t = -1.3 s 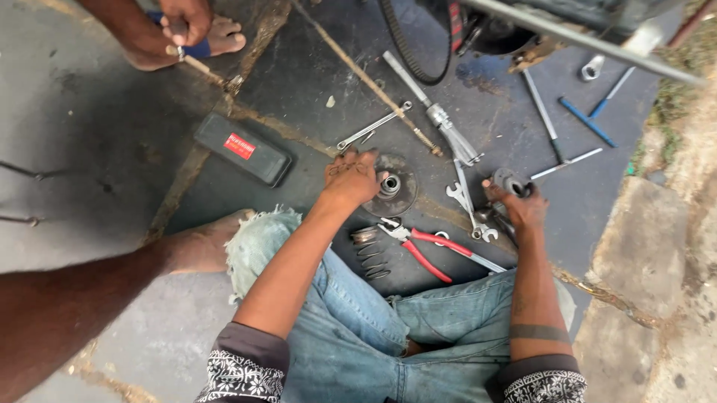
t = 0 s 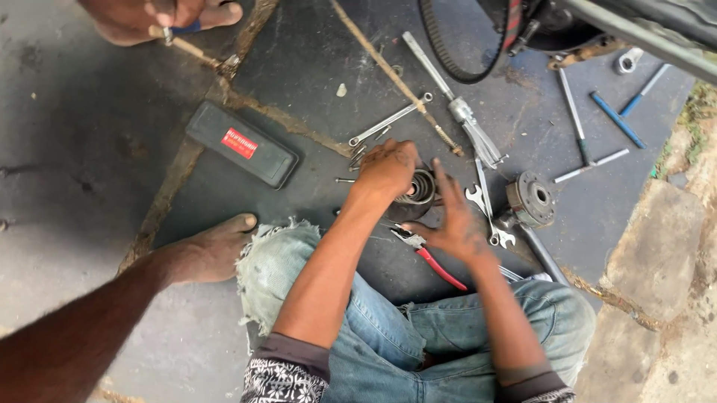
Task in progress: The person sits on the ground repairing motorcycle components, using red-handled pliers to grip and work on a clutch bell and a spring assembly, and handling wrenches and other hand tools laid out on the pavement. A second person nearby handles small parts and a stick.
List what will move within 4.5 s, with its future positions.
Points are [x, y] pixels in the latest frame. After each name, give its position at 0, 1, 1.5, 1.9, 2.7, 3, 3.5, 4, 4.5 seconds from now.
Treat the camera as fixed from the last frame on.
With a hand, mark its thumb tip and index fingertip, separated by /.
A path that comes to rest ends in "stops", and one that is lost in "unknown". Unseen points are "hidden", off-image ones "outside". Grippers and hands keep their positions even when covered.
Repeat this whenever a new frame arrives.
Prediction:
round metal clutch assembly: [531, 199] [539, 190] [425, 195] [423, 200] [421, 201] [426, 199] [424, 189] [425, 204] [422, 214]
left hand: [411, 171]/[409, 157] [398, 175]/[401, 146] [430, 135]/[399, 134] [429, 156]/[399, 151] [425, 147]/[387, 150] [450, 152]/[417, 133] [434, 142]/[396, 148] [425, 139]/[384, 163] [401, 162]/[368, 186]
right hand: [405, 219]/[445, 154] [497, 201]/[559, 184] [400, 226]/[437, 167] [400, 234]/[437, 156] [431, 189]/[435, 182] [431, 204]/[439, 214] [436, 204]/[440, 222] [466, 175]/[444, 177] [435, 167]/[440, 183]

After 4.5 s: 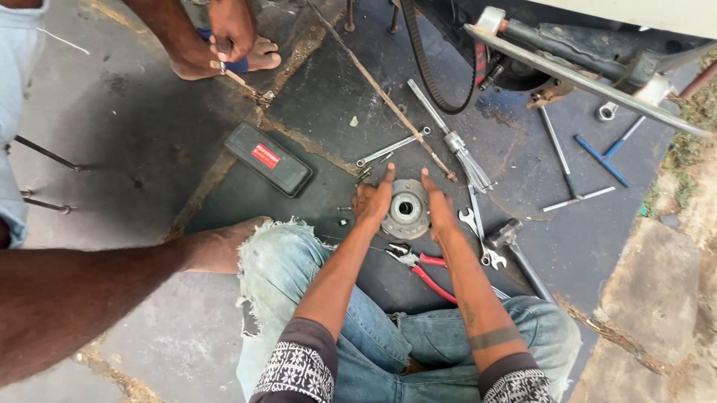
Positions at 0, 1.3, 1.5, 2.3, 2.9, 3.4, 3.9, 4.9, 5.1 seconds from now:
left hand: [393, 166]/[368, 191] [380, 177]/[366, 187] [381, 176]/[368, 188] [378, 177]/[372, 189] [376, 174]/[371, 189] [378, 171]/[366, 179] [381, 166]/[380, 184] [382, 168]/[376, 178] [383, 168]/[379, 184]
right hand: [424, 173]/[436, 193] [421, 176]/[435, 196] [425, 176]/[437, 198] [421, 179]/[431, 199] stops

